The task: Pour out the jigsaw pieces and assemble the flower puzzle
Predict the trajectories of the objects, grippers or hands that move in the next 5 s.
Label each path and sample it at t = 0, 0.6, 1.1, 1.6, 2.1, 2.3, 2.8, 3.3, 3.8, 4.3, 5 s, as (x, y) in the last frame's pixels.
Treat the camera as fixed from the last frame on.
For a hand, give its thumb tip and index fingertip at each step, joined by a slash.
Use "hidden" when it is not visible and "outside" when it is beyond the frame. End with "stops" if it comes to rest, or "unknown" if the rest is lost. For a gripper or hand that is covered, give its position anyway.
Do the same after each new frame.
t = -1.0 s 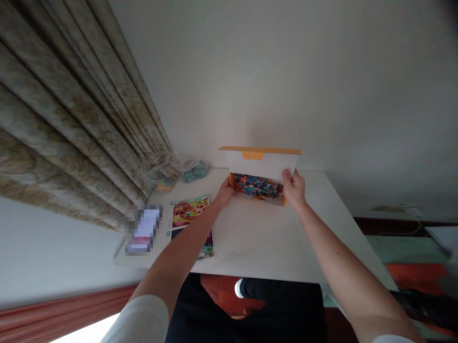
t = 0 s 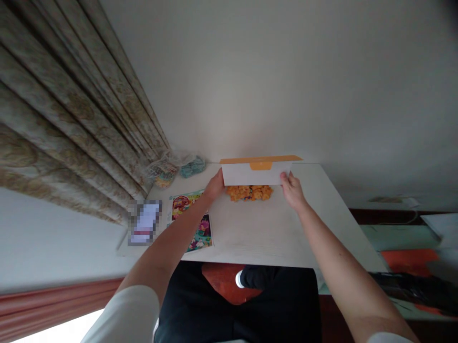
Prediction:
orange puzzle box: (258, 172) (261, 154) (252, 157) (259, 157) (262, 162) (273, 151) (271, 138) (236, 148) (229, 158) (229, 167) (229, 167)
left hand: (227, 184)/(229, 170) (235, 178)/(235, 161) (231, 178)/(229, 165) (249, 179)/(255, 174) (243, 176)/(250, 173) (244, 196)/(254, 190) (243, 194)/(240, 185) (226, 186)/(222, 175) (222, 178)/(223, 179) (218, 177)/(222, 172) (215, 175)/(217, 168)
right hand: (281, 173)/(274, 168) (291, 155)/(281, 161) (279, 150)/(271, 154) (286, 153)/(278, 158) (288, 155)/(282, 163) (301, 151)/(293, 160) (296, 143)/(287, 150) (258, 143)/(254, 147) (244, 149)/(243, 150) (245, 159)/(247, 154) (247, 158)/(246, 161)

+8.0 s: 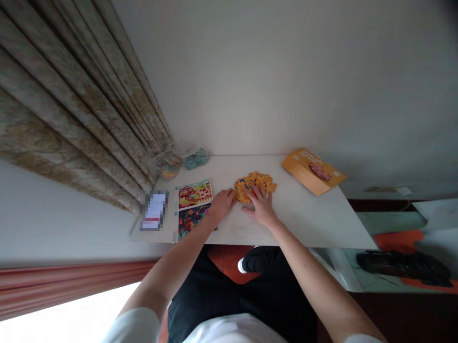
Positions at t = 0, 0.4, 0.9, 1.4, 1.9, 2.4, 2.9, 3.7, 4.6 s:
left hand: (235, 200)/(236, 193) (231, 191)/(231, 190) (235, 202)/(232, 187) (249, 212)/(249, 195) (246, 204)/(247, 196) (253, 222)/(258, 206) (246, 191)/(245, 180) (235, 176)/(234, 171) (244, 178)/(243, 171)
right hand: (243, 208)/(243, 192) (257, 197)/(252, 192) (268, 197)/(271, 197) (264, 203)/(266, 191) (270, 203)/(269, 195) (271, 206)/(268, 200) (258, 210)/(257, 207) (255, 181)/(256, 174) (265, 174)/(265, 174)

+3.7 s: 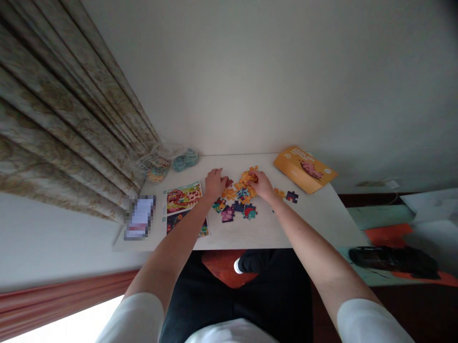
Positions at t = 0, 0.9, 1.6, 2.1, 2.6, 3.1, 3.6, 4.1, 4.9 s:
puzzle reference picture sheet: (184, 210) (184, 210) (184, 210) (184, 210) (184, 210) (185, 213) (182, 211) (182, 210) (179, 224)
left hand: (226, 177)/(225, 172) (235, 179)/(235, 172) (235, 199)/(238, 191) (213, 179)/(218, 174) (210, 173)/(213, 173) (192, 195)/(194, 191) (190, 209)/(189, 196) (185, 204)/(182, 193) (159, 246)/(169, 242)
right hand: (248, 181)/(248, 174) (257, 174)/(258, 174) (243, 200)/(236, 191) (246, 190)/(242, 190) (247, 200)/(243, 195) (229, 221)/(227, 209) (239, 214)/(232, 210) (231, 215)/(233, 203) (202, 248)/(200, 226)

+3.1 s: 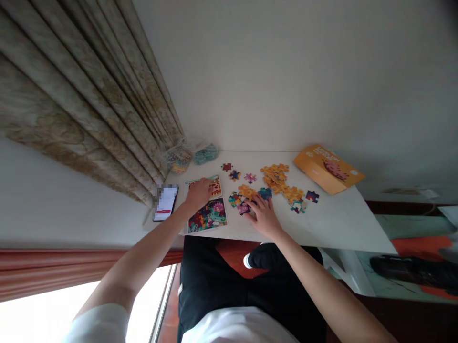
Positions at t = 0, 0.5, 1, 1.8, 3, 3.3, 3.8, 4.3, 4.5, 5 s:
puzzle reference picture sheet: (206, 202) (202, 201) (202, 200) (201, 211) (205, 209) (207, 217) (205, 221) (209, 208) (208, 206) (201, 202)
left hand: (211, 187)/(213, 183) (209, 199)/(208, 188) (205, 194)/(202, 184) (184, 229)/(192, 227) (188, 210)/(193, 213) (205, 221)/(205, 201) (207, 217)/(206, 198) (208, 218)/(217, 206) (211, 221)/(213, 209) (206, 209)/(205, 199)
right hand: (246, 214)/(244, 202) (256, 208)/(250, 204) (249, 208)/(251, 197) (221, 236)/(220, 215) (222, 201)/(220, 188) (219, 208)/(217, 192) (209, 200)/(210, 193) (217, 207)/(219, 202) (221, 210)/(220, 204) (232, 205)/(229, 200)

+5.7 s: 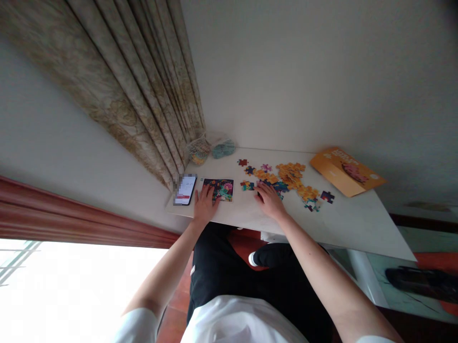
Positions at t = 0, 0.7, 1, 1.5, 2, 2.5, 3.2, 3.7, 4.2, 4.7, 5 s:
pile of jigsaw pieces: (289, 182) (289, 182) (284, 181) (286, 181) (289, 178) (282, 180) (280, 176) (279, 177) (275, 178) stops
left hand: (217, 197)/(214, 187) (188, 199)/(177, 192) (232, 202)/(235, 192) (245, 195)/(244, 183) (271, 203)/(278, 194) (251, 191)/(255, 183) (274, 183)/(275, 169) (260, 177)/(263, 171) (246, 170)/(249, 170) (235, 177)/(238, 170) (238, 182)/(239, 173)
right hand: (257, 196)/(253, 189) (254, 193)/(250, 188) (274, 196)/(282, 187) (296, 201)/(301, 191) (264, 196)/(260, 188) (297, 194)/(302, 186) (276, 176)/(279, 167) (287, 169)/(286, 170) (296, 169)/(296, 166) (249, 177)/(244, 171) (249, 168)/(248, 167)

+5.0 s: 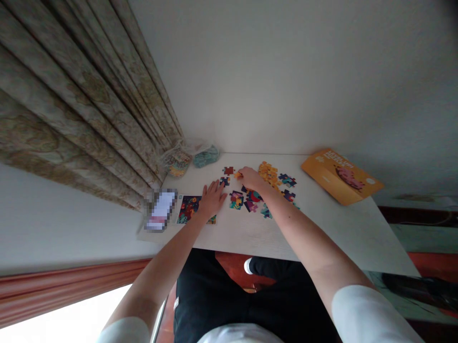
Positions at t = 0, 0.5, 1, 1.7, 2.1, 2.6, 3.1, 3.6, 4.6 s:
pile of jigsaw pieces: (265, 189) (260, 191) (265, 190) (265, 193) (265, 195) (267, 199) (266, 200) (268, 199) (269, 203)
left hand: (225, 195)/(225, 184) (182, 197)/(176, 185) (174, 198)/(165, 190) (252, 189)/(248, 179) (252, 194)/(248, 185) (248, 197)/(255, 186) (251, 186)/(252, 182) (262, 167)/(261, 167) (265, 168)/(268, 168)
right hand: (237, 178)/(236, 176) (255, 181)/(252, 177) (283, 180)/(282, 177) (258, 172)/(261, 167) (260, 179)/(269, 175) (265, 190)/(269, 185) (270, 198)/(273, 187) (274, 182)/(280, 183) (283, 165)/(287, 167)

